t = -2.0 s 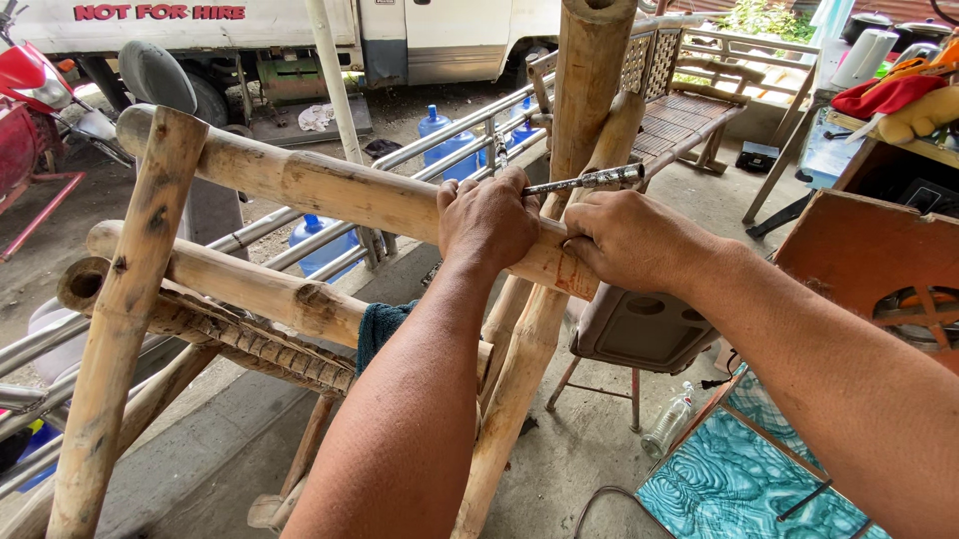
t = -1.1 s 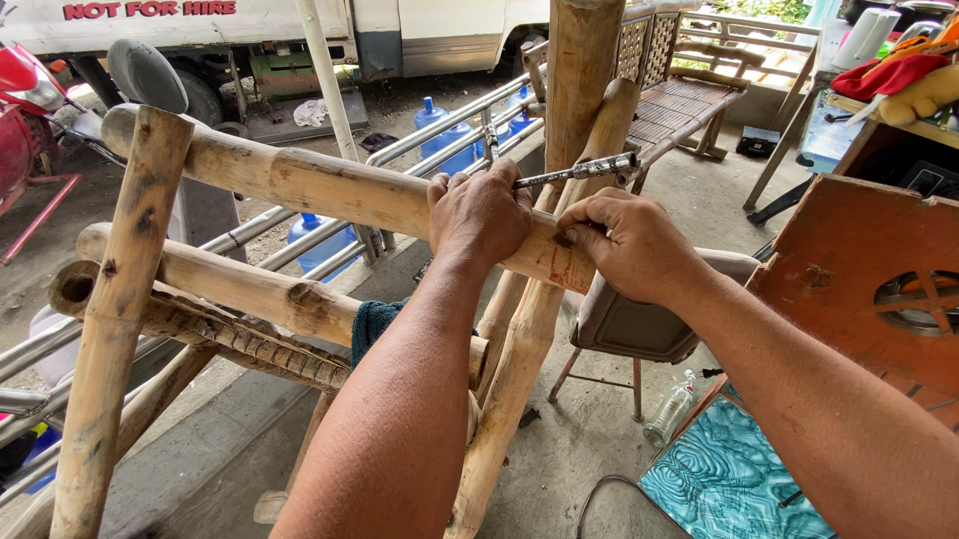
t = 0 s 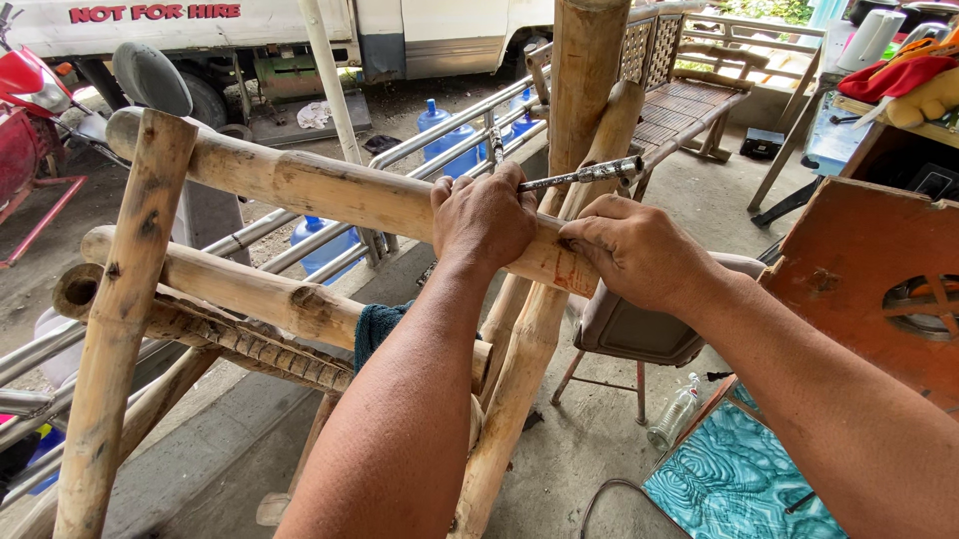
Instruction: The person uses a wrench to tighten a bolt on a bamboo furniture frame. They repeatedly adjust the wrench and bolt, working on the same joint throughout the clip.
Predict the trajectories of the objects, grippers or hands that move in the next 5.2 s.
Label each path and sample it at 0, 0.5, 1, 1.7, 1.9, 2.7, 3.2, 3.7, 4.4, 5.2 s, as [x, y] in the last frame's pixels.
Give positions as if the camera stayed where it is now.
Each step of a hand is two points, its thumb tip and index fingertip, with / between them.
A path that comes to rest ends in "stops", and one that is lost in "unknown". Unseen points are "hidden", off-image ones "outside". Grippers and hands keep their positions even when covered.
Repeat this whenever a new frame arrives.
Y-shaped metal socket wrench: [523, 187] [521, 188] [523, 188] [521, 189] [521, 190] [522, 189] [521, 189] [523, 189] [525, 181] [513, 135]
left hand: [531, 189]/[521, 193] [530, 189]/[521, 193] [530, 192]/[520, 192] [531, 192]/[521, 195] [533, 193]/[522, 195] [532, 191]/[523, 198] [531, 191]/[522, 196] [532, 193]/[522, 196] [524, 188]/[526, 186] [547, 140]/[553, 159]
right hand: [575, 243]/[565, 228] [574, 241]/[566, 227] [573, 243]/[574, 235] [562, 248]/[574, 241] [562, 246]/[576, 241] [577, 250]/[567, 235] [573, 244]/[573, 238] [567, 247]/[579, 240] [574, 246]/[576, 239] [583, 247]/[588, 229]

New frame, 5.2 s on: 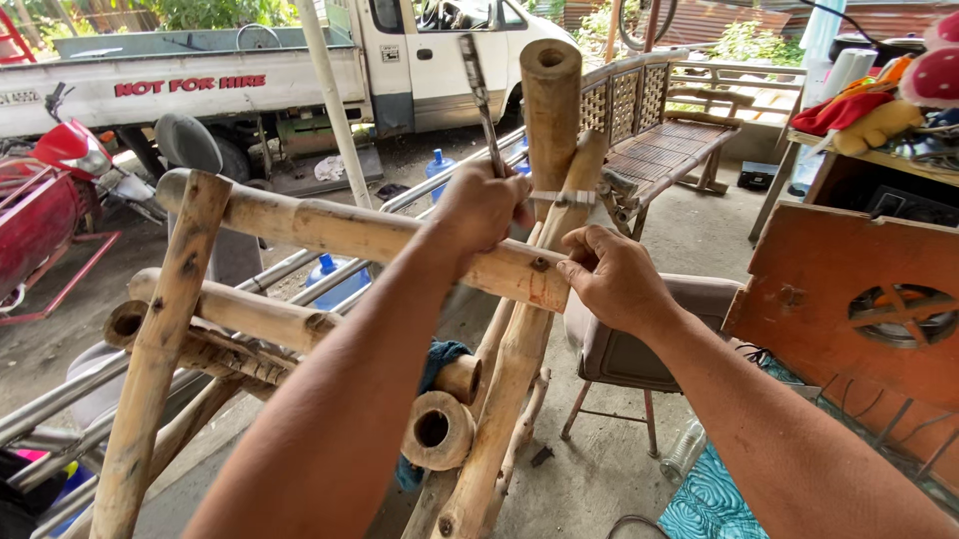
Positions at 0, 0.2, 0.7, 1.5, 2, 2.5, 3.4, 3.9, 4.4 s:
Y-shaped metal socket wrench: [499, 177] [488, 187] [516, 168] [561, 162] [505, 166] [544, 141] [561, 164] [555, 160] [567, 171]
left hand: [526, 179]/[532, 194] [508, 196]/[500, 212] [522, 193]/[505, 212] [537, 200]/[539, 192] [493, 177]/[481, 180] [531, 162]/[538, 64] [569, 193]/[587, 160] [572, 181]/[564, 173] [577, 186]/[570, 172]
right hand: [563, 266]/[567, 251] [562, 264]/[575, 255] [571, 274]/[555, 246] [562, 257]/[565, 242] [624, 215]/[610, 193] [573, 244]/[572, 228] [549, 257]/[554, 240] [553, 260]/[554, 240] [550, 269]/[560, 248]

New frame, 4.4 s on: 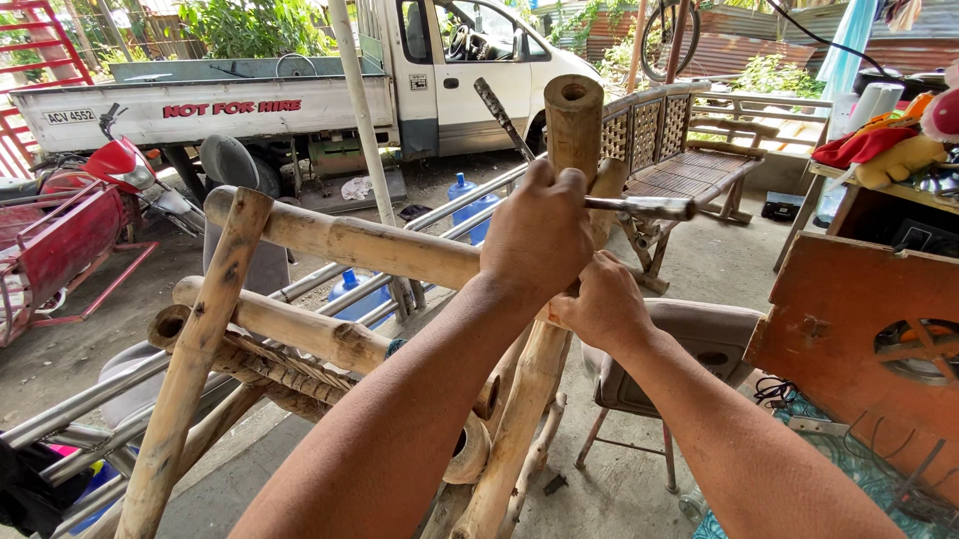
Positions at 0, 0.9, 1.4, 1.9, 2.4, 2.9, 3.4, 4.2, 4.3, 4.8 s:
Y-shaped metal socket wrench: [566, 198] [576, 218] [581, 219] [555, 224] [562, 200] [520, 201] [534, 214] [472, 224] [469, 223] [477, 266]
left hand: [576, 212]/[569, 198] [575, 232]/[577, 213] [612, 235]/[588, 207] [568, 215]/[555, 158] [581, 177]/[590, 198] [527, 169]/[540, 197] [558, 203]/[538, 178] [475, 199]/[474, 193] [476, 199]/[487, 199] [504, 265]/[499, 282]
right hand: [552, 290]/[562, 269] [531, 305]/[547, 262] [540, 308]/[548, 258] [561, 288]/[562, 274] [556, 292]/[555, 266] [553, 293]/[554, 266] [554, 291]/[554, 275] [561, 285]/[554, 272] stops

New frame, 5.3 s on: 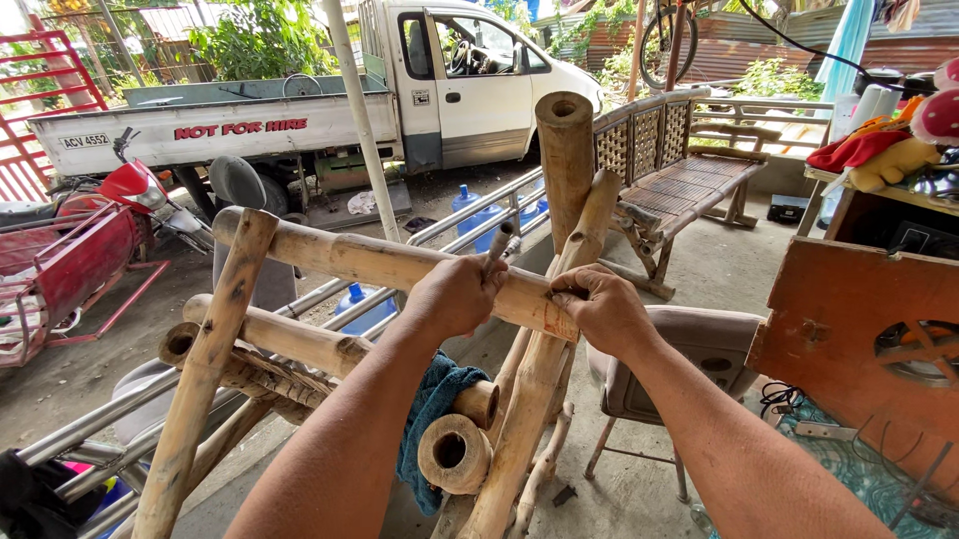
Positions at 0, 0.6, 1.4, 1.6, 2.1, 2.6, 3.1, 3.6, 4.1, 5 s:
Y-shaped metal socket wrench: [489, 264] [470, 270] [507, 212] [517, 213] [552, 207] [562, 204] [551, 208] [556, 210] [562, 226] [541, 208]
left hand: [505, 276]/[500, 277] [498, 259]/[489, 277] [534, 240]/[524, 224] [533, 242]/[534, 224] [564, 236]/[578, 224] [575, 216]/[594, 182] [563, 224]/[560, 205] [581, 203]/[569, 209] [548, 189]/[546, 187] [552, 199]/[563, 208]

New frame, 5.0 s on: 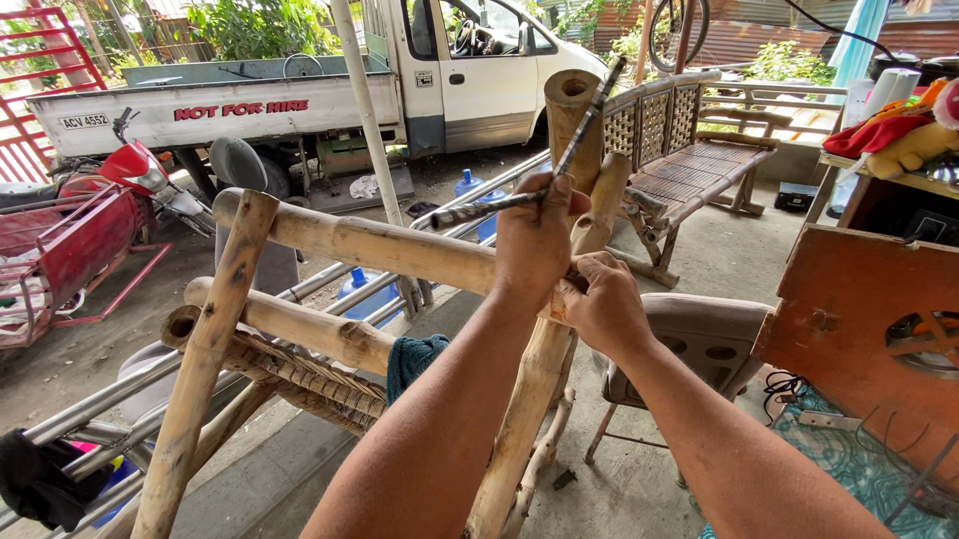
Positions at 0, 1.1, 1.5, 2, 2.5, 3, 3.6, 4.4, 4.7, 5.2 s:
Y-shaped metal socket wrench: [551, 190] [559, 235] [525, 246] [506, 218] [507, 240] [486, 228] stops
left hand: [563, 182]/[575, 191] [580, 220]/[553, 244] [539, 219]/[523, 234] [526, 202]/[516, 205] [508, 246]/[517, 244] [482, 230]/[486, 238] [478, 237]/[478, 241] [481, 234]/[478, 240] stops
right hand: [559, 284]/[565, 263] [654, 252]/[644, 266] [651, 286]/[612, 295] [626, 304]/[618, 297] [590, 260]/[582, 245] [565, 286]/[562, 271] [572, 297]/[561, 280] [562, 298]/[561, 275] [566, 294]/[564, 284] [564, 294]/[570, 287]

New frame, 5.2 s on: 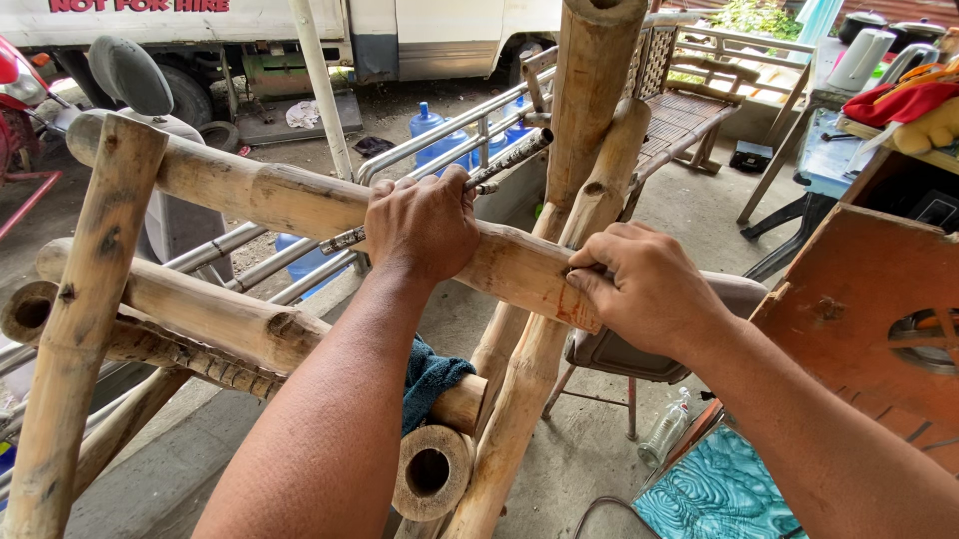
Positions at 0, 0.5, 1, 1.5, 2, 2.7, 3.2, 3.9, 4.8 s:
Y-shaped metal socket wrench: [462, 186] [460, 186] [464, 176] [566, 150] [606, 156] [606, 162] [625, 173] [576, 169] [604, 142]
left hand: [468, 188]/[459, 197] [466, 188]/[457, 198] [474, 168]/[470, 172] [572, 197]/[558, 174] [597, 224]/[588, 196] [616, 185]/[603, 163] [636, 183]/[612, 156] [608, 153]/[584, 108] [602, 85]/[604, 134]
right hand: [573, 280]/[579, 271] [577, 282]/[578, 270] [569, 268]/[579, 262] [572, 266]/[581, 251] [568, 267]/[575, 254] [568, 265]/[574, 254] [573, 265]/[570, 238] [564, 261]/[573, 251] [573, 270]/[567, 257]

